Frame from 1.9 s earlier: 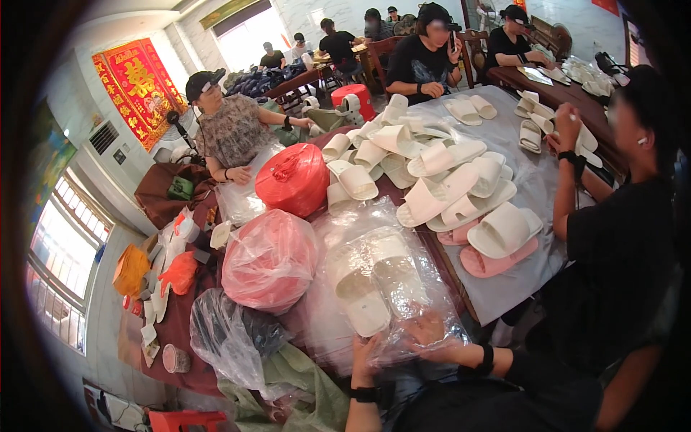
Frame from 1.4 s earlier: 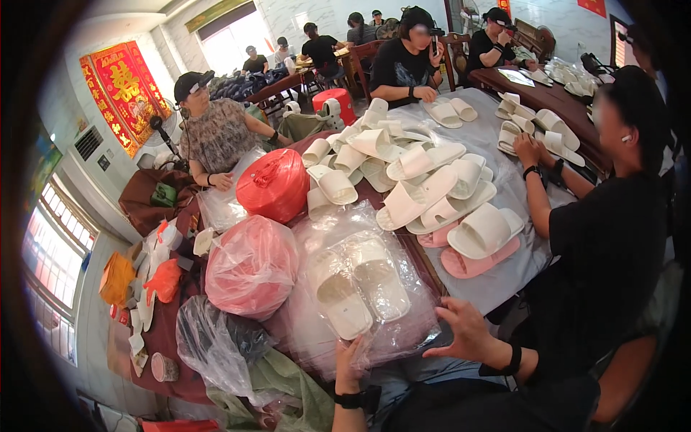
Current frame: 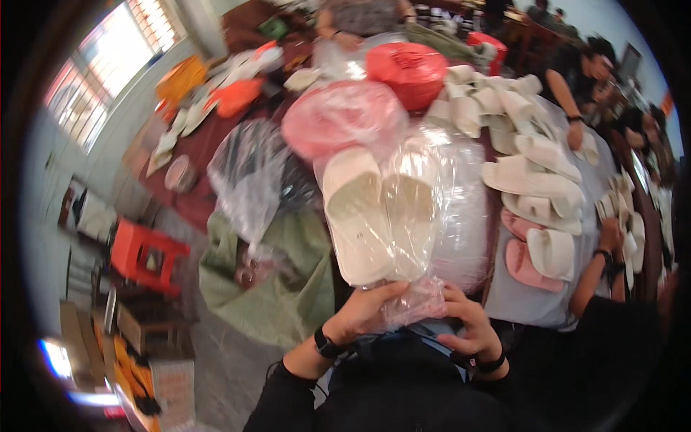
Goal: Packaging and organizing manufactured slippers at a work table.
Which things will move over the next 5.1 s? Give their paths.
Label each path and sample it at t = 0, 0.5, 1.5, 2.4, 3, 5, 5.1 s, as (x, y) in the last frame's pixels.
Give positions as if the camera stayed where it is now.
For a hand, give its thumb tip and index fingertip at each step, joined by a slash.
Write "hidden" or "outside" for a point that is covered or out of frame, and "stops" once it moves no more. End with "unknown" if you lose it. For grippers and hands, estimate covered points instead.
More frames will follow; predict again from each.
pair of white slippers in a clear bag: (378, 225) (211, 267) (242, 291) (281, 288) (284, 291) hidden hidden
green woven sack: (270, 281) (270, 281) (278, 273) (258, 287) (263, 287) (399, 278) (399, 278)
left hand: (402, 283)/(413, 273) (278, 274)/(281, 263) (296, 299)/(304, 292) (309, 318)/(306, 311) (252, 311)/(235, 310) (322, 350)/(323, 360) (322, 350)/(323, 361)
right hand: (440, 337)/(430, 308) (360, 316)/(343, 283) (339, 337)/(332, 337) (340, 332)/(337, 333) (338, 328)/(325, 325) (446, 289)/(443, 279) (448, 289)/(445, 278)

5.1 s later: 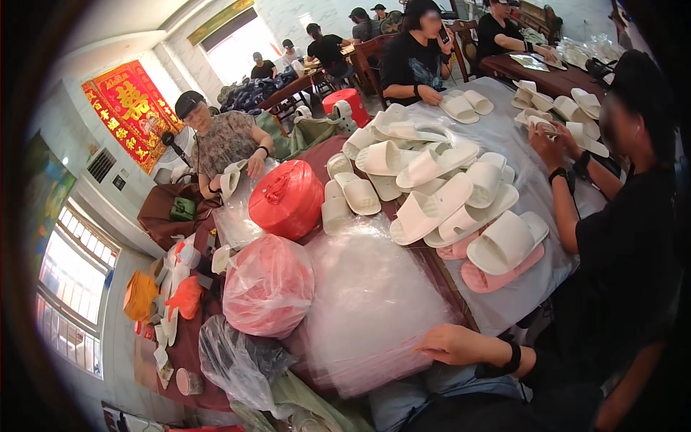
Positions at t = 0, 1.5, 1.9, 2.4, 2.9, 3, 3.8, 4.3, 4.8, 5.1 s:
white slide slipper: (507, 242) (507, 242) (499, 244) (501, 240) (499, 256) (497, 266) (479, 257) (473, 266) (465, 303) (428, 341)
white slide slipper: (475, 218) (475, 218) (475, 218) (475, 218) (475, 218) (475, 218) (475, 218) (462, 227) (465, 252) (418, 295)
left hand: outside outside outside outside outside outside (380, 384)/(379, 374) (388, 350)/(379, 335) (392, 349)/(382, 336) (394, 354)/(382, 337)
right hand: (426, 356)/(417, 350) (444, 317)/(438, 307) (504, 240)/(515, 222) (509, 223)/(517, 217) (513, 222)/(515, 232) (510, 230)/(512, 238) (451, 238)/(458, 225) (462, 226)/(460, 235) (472, 261)/(471, 267) (420, 315)/(422, 311)

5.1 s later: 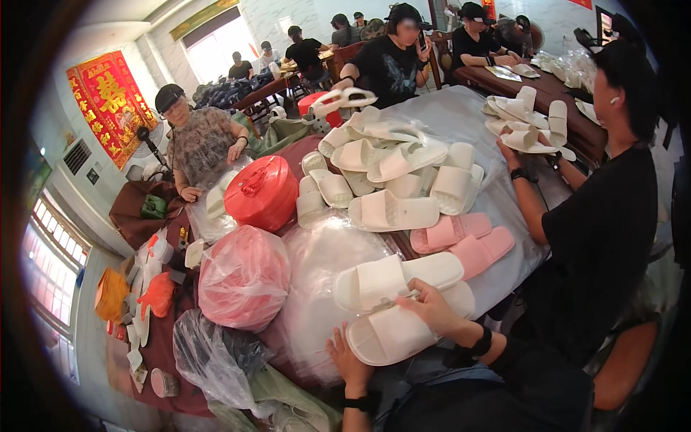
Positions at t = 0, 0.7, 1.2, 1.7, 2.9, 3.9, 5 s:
white slide slipper: (408, 325) (396, 324) (396, 323) (396, 323) (394, 341) (429, 379) (416, 359)
white slide slipper: (396, 279) (387, 277) (388, 277) (385, 278) (396, 295) (410, 340) (397, 321)
clear plastic bag: (335, 286) (335, 286) (335, 286) (335, 286) (335, 286) (348, 294) (347, 286)
left hand: (373, 345)/(360, 328) (371, 346)/(359, 327) (371, 345)/(358, 327) (374, 345)/(359, 327) (374, 346)/(361, 327) (312, 332)/(309, 316) (326, 350)/(320, 331)
right hand: (399, 299)/(400, 295) (379, 307)/(380, 292) (379, 307)/(380, 291) (382, 306)/(384, 292) (398, 317)/(395, 308) (423, 349)/(419, 353) (394, 354)/(388, 350)

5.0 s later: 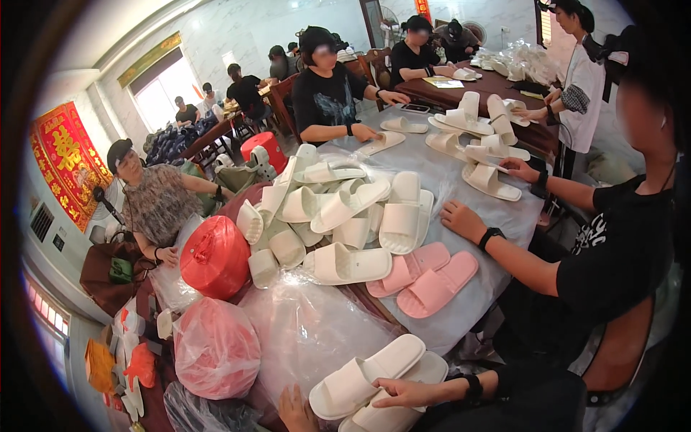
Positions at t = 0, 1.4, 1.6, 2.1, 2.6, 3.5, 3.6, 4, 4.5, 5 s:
white slide slipper: (394, 402) (381, 417) (373, 416) (376, 398) (420, 411) (357, 391) (356, 388) (341, 363) (328, 365) (326, 362)
white slide slipper: (365, 376) (351, 383) (343, 381) (356, 359) (385, 377) (369, 350) (370, 349) (364, 327) (355, 334) (350, 328)
clear plastic bag: (313, 340) (316, 338) (309, 337) (305, 338) (305, 349) (308, 349) (310, 351) (317, 348) (329, 345) (329, 344)
left hand: (308, 402)/(298, 386) (287, 391)/(282, 374) (286, 389)/(283, 372) (307, 387)/(297, 368) (330, 385)/(314, 367) (341, 391)/(327, 373) (350, 393)/(336, 375) (371, 393)/(345, 377) (348, 387)/(307, 376) (344, 388)/(310, 375)
right hand: (372, 401)/(367, 395) (365, 402)/(361, 400) (363, 386)/(356, 389) (376, 362)/(368, 366) (410, 369)/(409, 376) (369, 395)/(357, 357) (370, 396)/(358, 360) (359, 376)/(360, 342) (338, 361)/(337, 341) (329, 353)/(321, 340)

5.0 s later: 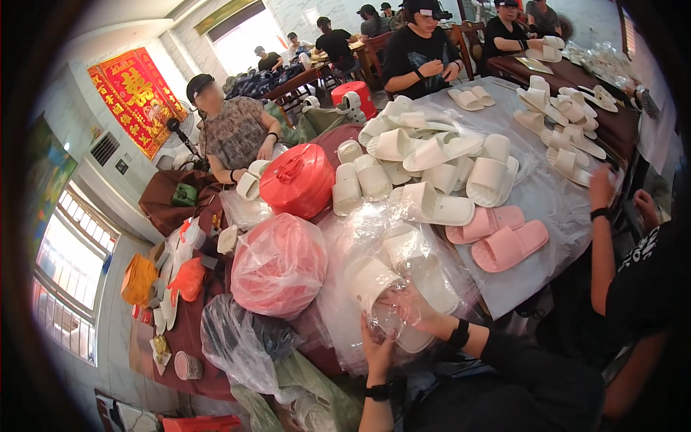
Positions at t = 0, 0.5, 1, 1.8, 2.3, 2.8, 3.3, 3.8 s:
white slide slipper: (387, 300) (383, 299) (370, 288) (377, 293) (375, 291) stops
right hand: (392, 291)/(387, 277) (416, 348)/(398, 329) (404, 330)/(385, 318) (431, 322)/(421, 299) (426, 315)/(421, 294) (437, 300)/(436, 274) (459, 311)/(461, 294) (464, 293)/(454, 278)

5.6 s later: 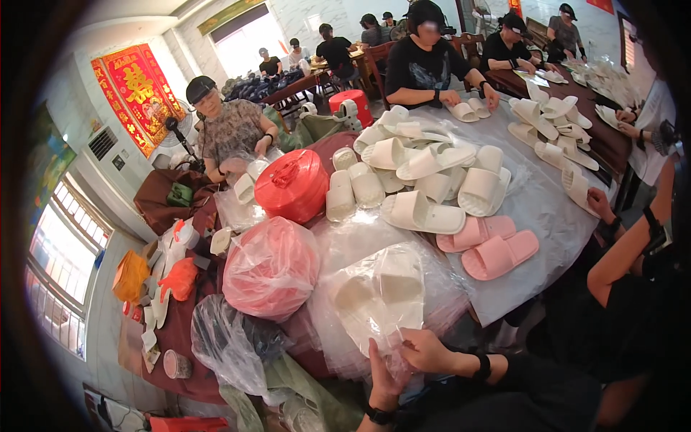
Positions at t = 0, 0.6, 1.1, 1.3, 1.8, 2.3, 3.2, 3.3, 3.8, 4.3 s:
white slide slipper: (362, 311) (366, 311) (366, 316) (353, 317) (246, 378) outside outside outside outside (269, 418)
white slide slipper: (402, 289) (403, 293) (399, 288) (387, 291) (258, 309) (278, 420) (279, 428) (282, 426) (277, 416) (289, 407)
clear plastic bag: (380, 305) (384, 306) (382, 304) (370, 308) (257, 360) outside outside outside (277, 427) (282, 416)
left hand: (364, 343)/(401, 330) (376, 342)/(412, 335) (387, 344)/(414, 340) (391, 353)/(407, 354) (348, 391)/(356, 383) outside/(324, 430) outside outside (276, 428)/(282, 420) (278, 422)/(288, 431)
right hand: (397, 344)/(395, 341) (407, 350)/(390, 328) (409, 372)/(397, 358) (410, 385)/(400, 371) (409, 384)/(389, 386) (388, 385)/(364, 383) (400, 376)/(379, 374) stops

